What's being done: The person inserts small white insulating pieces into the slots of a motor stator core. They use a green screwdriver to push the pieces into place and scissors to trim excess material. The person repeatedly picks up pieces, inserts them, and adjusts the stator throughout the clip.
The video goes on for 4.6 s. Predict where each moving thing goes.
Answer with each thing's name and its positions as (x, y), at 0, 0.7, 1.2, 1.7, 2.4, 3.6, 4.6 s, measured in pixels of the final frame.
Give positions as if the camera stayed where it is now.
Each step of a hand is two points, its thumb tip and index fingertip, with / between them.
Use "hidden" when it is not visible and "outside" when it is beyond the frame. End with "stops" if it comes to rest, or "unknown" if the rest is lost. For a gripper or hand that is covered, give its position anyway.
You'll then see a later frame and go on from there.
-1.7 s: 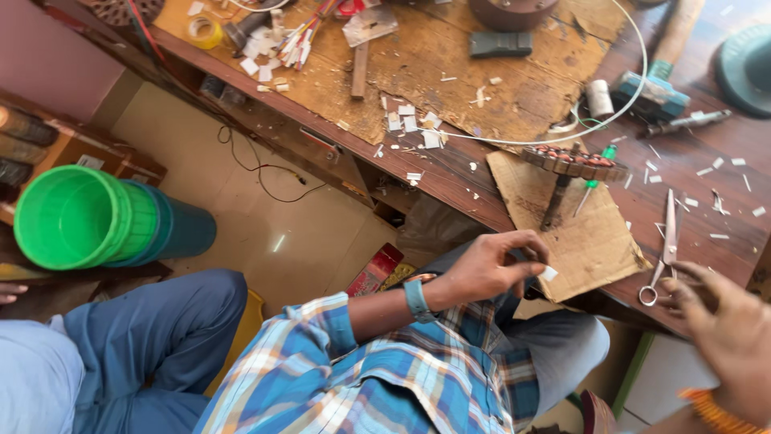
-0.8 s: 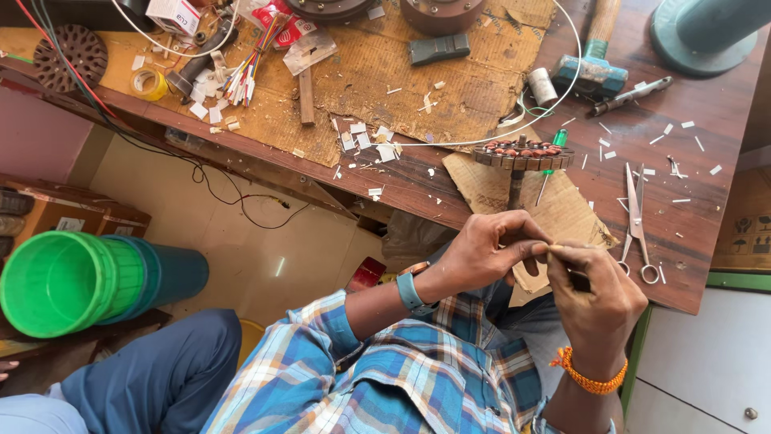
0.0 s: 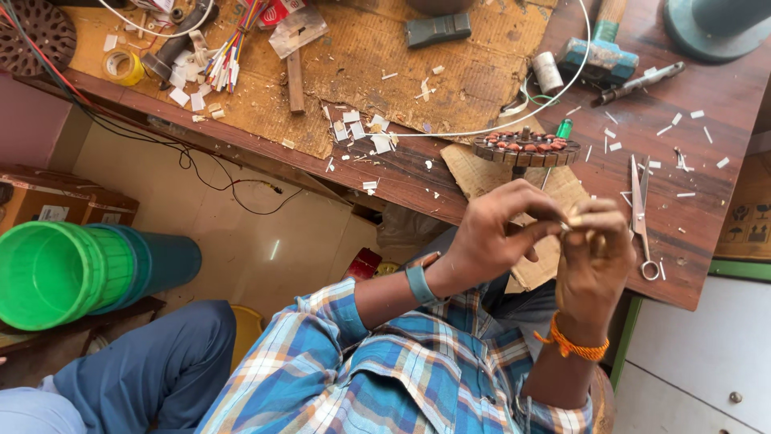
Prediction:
motor stator with copper windings and shaft: (524, 151) (524, 151) (524, 151) (524, 151) (524, 151) (524, 151) (525, 173)
small white insulating piece: (565, 224) (577, 241) (558, 249) hidden hidden (550, 244) (544, 196)
left hand: (557, 232)/(562, 212) (566, 250)/(569, 235) (545, 257)/(548, 245) (539, 268)/(536, 257) (546, 272)/(541, 256) (529, 248)/(559, 198) (526, 177)/(526, 155)
right hand: (565, 227)/(579, 224) (589, 239)/(583, 239) (560, 246)/(570, 250) (547, 260)/(560, 262) (555, 257)/(565, 255) (557, 248)/(561, 244) (555, 189)/(561, 194)

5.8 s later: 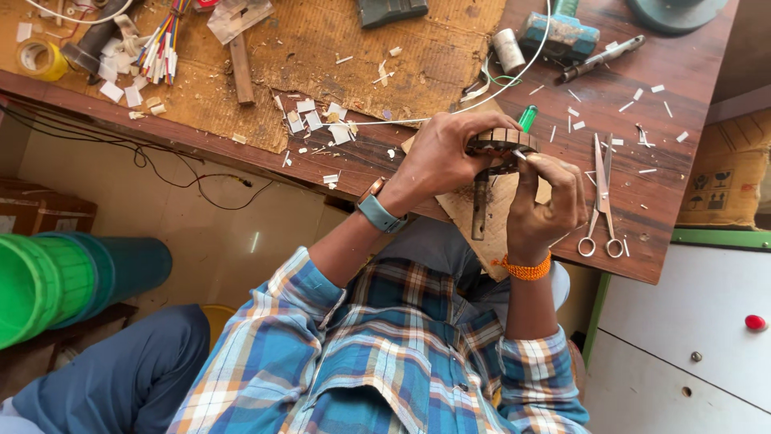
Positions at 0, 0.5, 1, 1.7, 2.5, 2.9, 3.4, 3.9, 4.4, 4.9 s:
motor stator with copper windings and shaft: (496, 146) (495, 149) (501, 158) (507, 157) (497, 165) (488, 172) (480, 177) (478, 175) (488, 171) (488, 197)
small white insulating piece: (519, 154) (513, 163) (513, 169) (519, 167) (501, 173) (499, 183) (491, 189) (490, 188) (507, 184) hidden
left hand: (504, 155)/(519, 127) (502, 162)/(520, 130) (499, 177)/(506, 147) (507, 175)/(507, 149) (498, 181)/(507, 151) (490, 194)/(490, 145) (487, 194)/(473, 162) (482, 194)/(469, 165) (489, 202)/(489, 157) (479, 220)/(491, 181)
right hand: (525, 157)/(533, 156) (521, 163)/(524, 159) (524, 172)/(529, 169) (533, 182)/(527, 171) (501, 175)/(529, 152) (493, 186)/(516, 147) (487, 190)/(507, 153) (483, 189)/(498, 162) (506, 178)/(520, 153) (533, 220)/(546, 205)

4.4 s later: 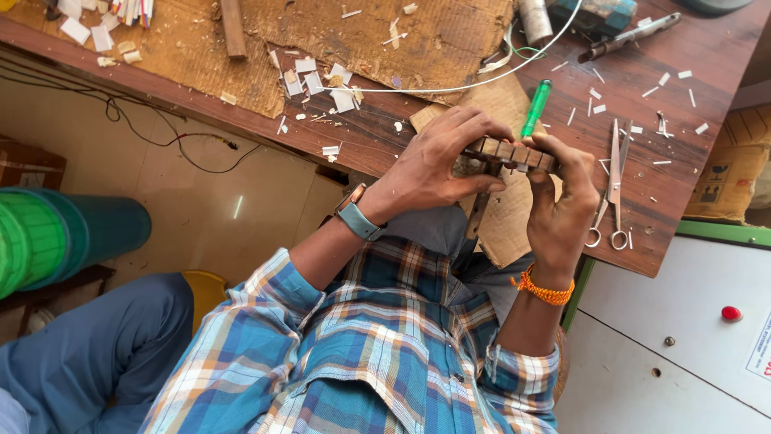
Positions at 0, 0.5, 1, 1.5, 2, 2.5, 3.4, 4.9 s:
motor stator with copper windings and shaft: (506, 154) (502, 184) (500, 180) (501, 181) (503, 175) (493, 165) (524, 142) (524, 168)
small white insulating piece: (522, 169) hidden hidden hidden hidden (588, 237) (617, 240) hidden
left hand: (501, 187)/(506, 138) (487, 205)/(505, 164) (492, 210)/(496, 185) (493, 211)/(497, 186) (486, 203)/(496, 174) (474, 168)/(510, 139) (499, 150)/(518, 104) (511, 179)/(544, 153)
right hand: (522, 162)/(538, 136) (544, 209)/(558, 193) (525, 218)/(514, 203) (532, 219)/(518, 208) (528, 209)/(513, 197) (588, 241)/(584, 233) (601, 238)/(597, 225) (544, 196)/(544, 179)

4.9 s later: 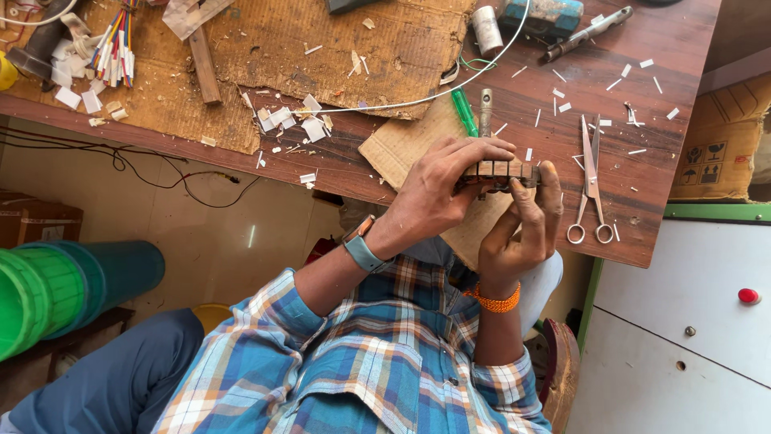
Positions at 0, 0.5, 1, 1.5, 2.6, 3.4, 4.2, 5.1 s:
motor stator with copper windings and shaft: (494, 174) (490, 187) (491, 182) (492, 174) (485, 193) (491, 179) stops
green-handled screwdriver: (466, 116) (466, 116) (466, 116) (466, 116) (477, 100) (602, 221) (571, 211) (547, 126)
left hand: (483, 186)/(508, 158) (483, 199)/(507, 173) (482, 200)/(513, 160) (485, 192)/(505, 157) (456, 218)/(483, 168) (482, 192)/(506, 160) stops
right hand: (519, 198)/(516, 182) (520, 194)/(514, 207) (497, 199)/(506, 202) (507, 202)/(514, 199) (484, 125)/(485, 84) (586, 224)/(609, 208) (538, 188)/(574, 198) (571, 128)/(576, 118)

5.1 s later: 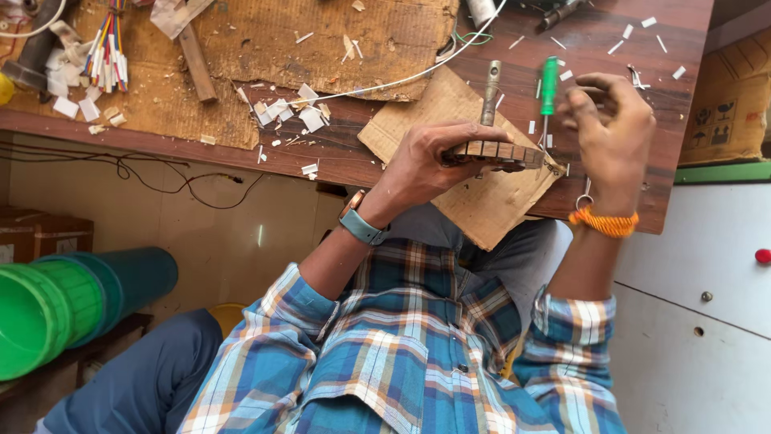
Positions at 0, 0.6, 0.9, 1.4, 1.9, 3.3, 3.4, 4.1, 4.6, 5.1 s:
motor stator with copper windings and shaft: (492, 153) (492, 161) (490, 158) (432, 125) (460, 142) (474, 141) (472, 140) (483, 145) (487, 146) (490, 144)
green-handled screwdriver: (548, 96) (503, 106) stops
left hand: (487, 168)/(504, 134) (486, 177)/(511, 149) (476, 173)/(499, 143) (433, 138)/(421, 75) (462, 159)/(457, 91) (482, 163)/(492, 119) (484, 165)/(491, 119) (484, 161)/(494, 127) (491, 159)/(494, 131) (494, 156)/(491, 133)
right hand: (573, 96)/(577, 86) (500, 185)/(496, 138) (501, 179)/(504, 122) (500, 164)/(510, 148) (562, 177)/(554, 174) (496, 151)/(505, 144) (496, 150)/(507, 144) (508, 159)/(500, 158) (521, 159)/(512, 158) (512, 157)/(508, 149)

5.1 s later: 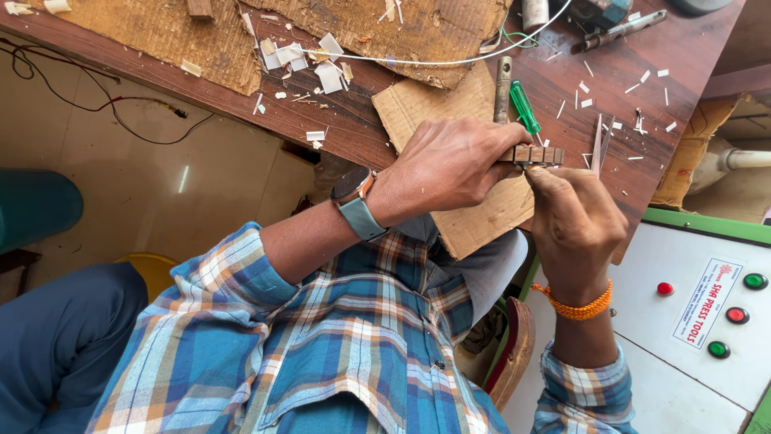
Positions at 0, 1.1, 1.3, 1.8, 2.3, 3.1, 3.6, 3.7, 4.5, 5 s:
motor stator with copper windings and shaft: (516, 156) (495, 161) (492, 163) (486, 159) (483, 165) (484, 157) (480, 170) (480, 177) (474, 191) (475, 188)
small white insulating piece: (526, 168) (494, 173) (491, 175) (486, 171) (477, 173) hidden hidden hidden hidden hidden
left hand: (518, 170)/(518, 145) (488, 184)/(493, 141) (486, 186)/(490, 143) (481, 179)/(483, 143) (486, 177)/(486, 148) (479, 183)/(487, 133) (476, 183)/(475, 154) (473, 191)/(479, 158) (457, 208)/(485, 188) (460, 216)/(480, 175)
right hand: (534, 174)/(537, 167) (489, 183)/(518, 145) (489, 180)/(514, 146) (481, 175)/(506, 144) (484, 179)/(516, 131) (483, 175)/(507, 140) (482, 181)/(503, 156) (484, 186)/(507, 152) (481, 203)/(528, 154) (489, 203)/(517, 166)

